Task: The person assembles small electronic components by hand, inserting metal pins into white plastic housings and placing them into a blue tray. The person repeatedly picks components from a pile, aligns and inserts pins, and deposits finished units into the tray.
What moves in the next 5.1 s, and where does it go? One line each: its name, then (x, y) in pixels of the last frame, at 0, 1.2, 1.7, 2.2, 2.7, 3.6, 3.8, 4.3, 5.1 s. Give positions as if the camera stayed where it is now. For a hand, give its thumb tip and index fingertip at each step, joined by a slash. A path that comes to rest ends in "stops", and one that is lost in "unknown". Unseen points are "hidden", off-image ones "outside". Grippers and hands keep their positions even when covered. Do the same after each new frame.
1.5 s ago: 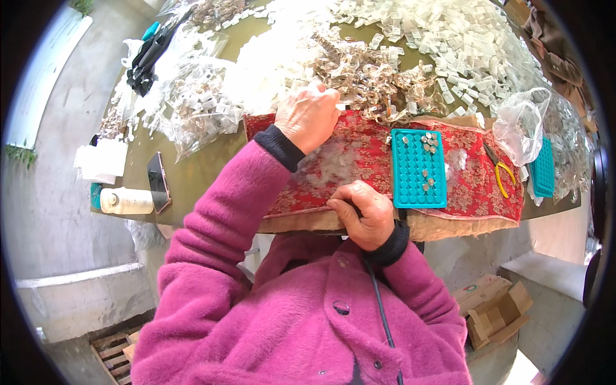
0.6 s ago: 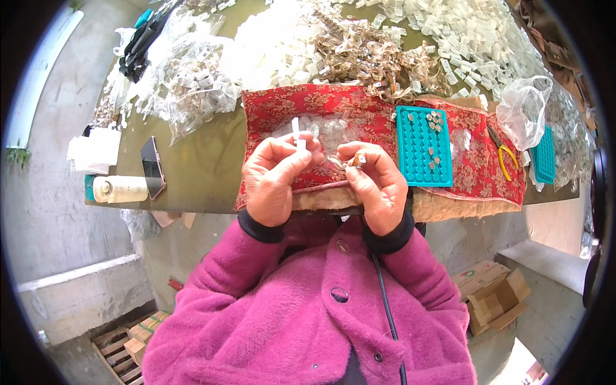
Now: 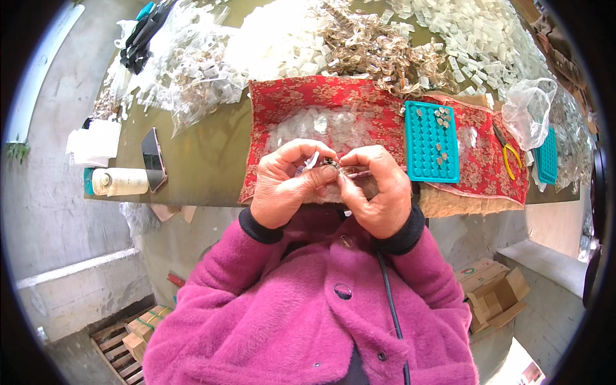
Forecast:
white plastic housing: (312, 161) (315, 186) (311, 181) (307, 174) (319, 178) (320, 175) (323, 175) stops
coiled wire with small circuit board: (335, 165) (343, 183) (339, 181) (356, 170) (344, 181) (338, 177) (339, 176) (340, 182) (339, 184)
left hand: (330, 171)/(330, 154) (336, 195)/(336, 180) (335, 187)/(336, 174) (325, 179)/(327, 158) (333, 181)/(339, 158) (329, 193)/(328, 164) (332, 189)/(334, 162) (334, 190)/(338, 162) (328, 180)/(334, 167)
right hand: (342, 181)/(348, 161) (356, 186)/(356, 180) (346, 184)/(349, 175) (356, 177)/(364, 169) (346, 185)/(356, 175) (351, 192)/(346, 177) (351, 193)/(345, 177) (348, 189)/(348, 178) (347, 189)/(348, 181)

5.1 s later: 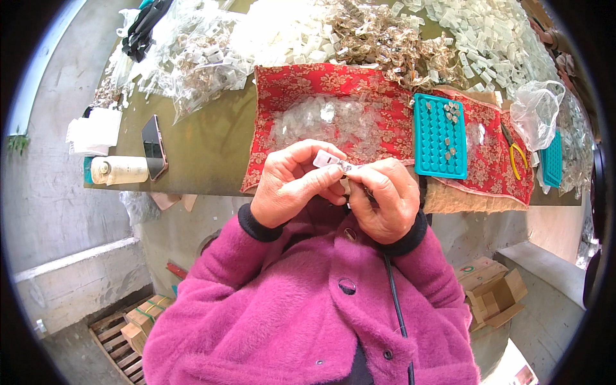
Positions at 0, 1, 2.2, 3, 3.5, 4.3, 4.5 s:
white plastic housing: (330, 162) (352, 174) (338, 165) (333, 167) (333, 165) (315, 158) (322, 158)
coiled wire with small circuit board: (346, 175) (344, 183) (352, 176) (351, 171) (354, 170) (331, 163) (335, 165)
left hand: (334, 171)/(341, 157) (335, 165)/(342, 157) (342, 175)/(349, 158) (344, 176)/(344, 153) (344, 176)/(343, 155) (318, 165)/(326, 151) (326, 166)/(335, 148)
right hand: (354, 181)/(355, 172) (350, 185)/(357, 175) (353, 182)/(356, 163) (365, 177)/(369, 170) (364, 173)/(370, 167) (397, 170)/(409, 155) (444, 153)/(454, 138)

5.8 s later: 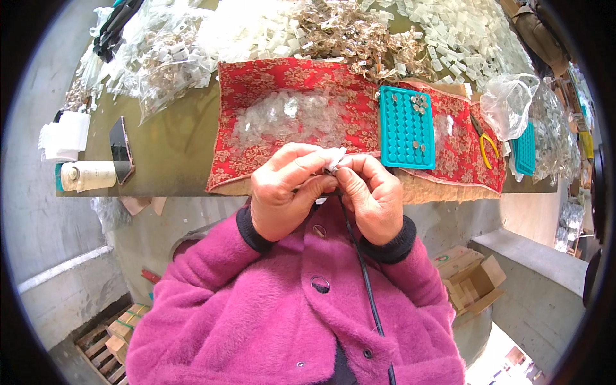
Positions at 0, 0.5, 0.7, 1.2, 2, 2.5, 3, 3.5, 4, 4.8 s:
white plastic housing: (335, 160) (321, 155) (328, 157) (333, 157) (313, 149) (327, 159) (323, 163) (307, 167) (312, 176) (309, 183)
coiled wire with small circuit board: (329, 172) (332, 194) (342, 197) (349, 183) (324, 192) (328, 175) (326, 203) (323, 180) (321, 184) (318, 201)
silver button battery: hidden hidden hidden (365, 169) (338, 173) (333, 175) hidden hidden hidden hidden
left hand: (328, 177)/(332, 152) (317, 172)/(330, 158) (324, 177)/(336, 159) (332, 184)/(333, 159) (311, 163)/(323, 152) (326, 183)/(328, 159) (324, 187)/(329, 171) (318, 188)/(317, 158) (310, 188)/(312, 156) (310, 193)/(310, 171)
right hand: (341, 171)/(337, 171) (417, 150)/(423, 137) (418, 151)/(421, 140) (374, 169)/(371, 166) (341, 173)/(340, 165) (337, 179)/(347, 168) (333, 177)/(340, 170) (333, 178)/(326, 174) (325, 188)/(323, 188) (319, 189)/(318, 195)

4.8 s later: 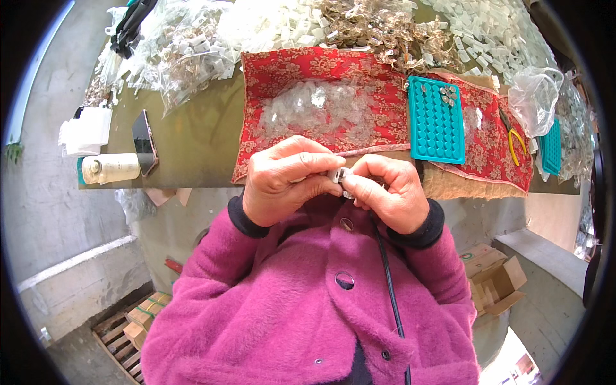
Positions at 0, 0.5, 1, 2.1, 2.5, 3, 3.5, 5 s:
white plastic housing: (338, 175) (336, 171) (307, 152) (334, 148) (333, 147) (335, 159) (334, 162) (331, 52)
coiled wire with small circuit board: (346, 193) (342, 191) (323, 170) (342, 178) (332, 177) (327, 174) (321, 186) hidden
small clear plastic tab: hidden hidden hidden (355, 126) (348, 136) (342, 150) hidden hidden
left hand: (338, 186)/(339, 163) (332, 185)/(339, 160) (304, 169)/(303, 152) (327, 155)/(322, 136) (321, 153)/(322, 136) (320, 155)/(328, 139) (327, 161)/(339, 147) (318, 44)/(319, 39)
right hand: (347, 181)/(346, 188) (347, 182)/(340, 187) (369, 146)/(371, 134) (361, 130)/(362, 122) (355, 138)/(358, 133) (350, 151)/(353, 146) (345, 163)/(350, 152) (341, 160)/(348, 150)

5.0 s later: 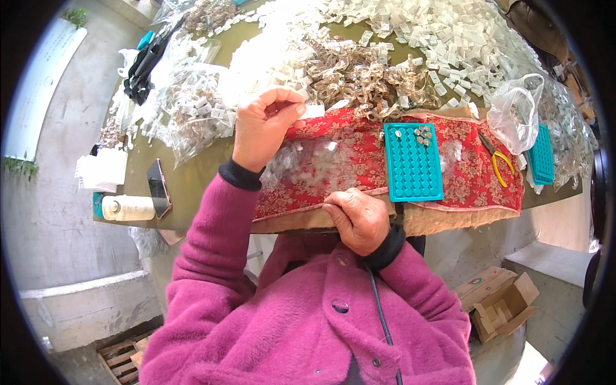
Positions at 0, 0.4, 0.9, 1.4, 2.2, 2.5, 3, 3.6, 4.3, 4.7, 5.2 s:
white plastic housing: (312, 112) (338, 102) hidden hidden hidden hidden hidden hidden hidden hidden hidden
white plastic housing: hidden hidden hidden hidden hidden hidden (315, 186) (306, 207) (298, 227) (294, 223) (299, 226)
coiled wire with small circuit board: hidden hidden (316, 137) (328, 161) (328, 152) (322, 128) (352, 147) (322, 195) (327, 201) stops
left hand: (300, 106)/(301, 101) (315, 103)/(314, 96) (307, 161)/(305, 152) (314, 202)/(315, 187) (317, 145)/(322, 134) (306, 139)/(307, 137) (327, 193)/(325, 172) (315, 207)/(315, 193) (321, 209)/(318, 195) (312, 202)/(312, 194) (318, 204)/(317, 194)
right hand: (327, 208)/(332, 199) (327, 207)/(330, 199) (330, 201)/(333, 189) (332, 177)/(343, 145) (337, 158)/(339, 151) (349, 149)/(353, 140) (347, 157)/(346, 142) (327, 202)/(329, 186) (341, 202)/(339, 197) (349, 202)/(345, 195) (344, 201)/(344, 196)

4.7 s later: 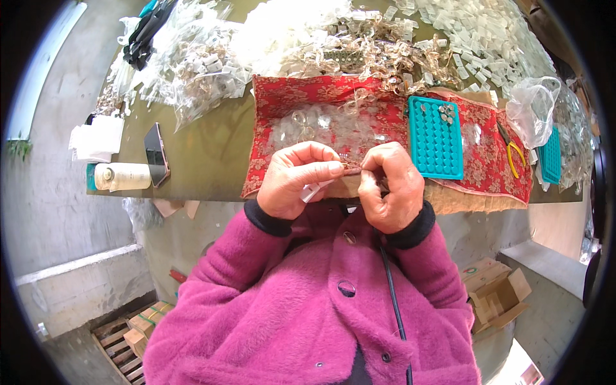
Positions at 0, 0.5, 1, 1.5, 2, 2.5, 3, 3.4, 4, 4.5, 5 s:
white plastic housing: (312, 192) (316, 195) (336, 172) (335, 154) (340, 160) (327, 166) (327, 167) (326, 165) (319, 158) (322, 172) (318, 162)
coiled wire with small circuit board: (351, 166) (352, 169) (363, 153) (353, 161) (356, 161) (346, 164) (345, 163) (342, 163) (339, 165) hidden hidden
left hand: (333, 169)/(333, 161) (339, 172)/(338, 161) (341, 173)/(342, 152) (331, 165)/(335, 140) (333, 164)/(337, 150) (341, 175)/(339, 155) (341, 178)/(341, 158) (337, 177)/(338, 154) (329, 165)/(332, 148) (329, 171)/(335, 154) (332, 169)/(332, 154)
right hand: (370, 173)/(369, 165) (365, 171)/(368, 165) (369, 164)/(371, 154) (362, 165)/(363, 159) (362, 167)/(363, 160) (356, 169)/(359, 161) (351, 171)/(357, 161) (349, 174)/(351, 163) (349, 174)/(356, 163) (343, 173)/(351, 166) (349, 165)/(346, 162)

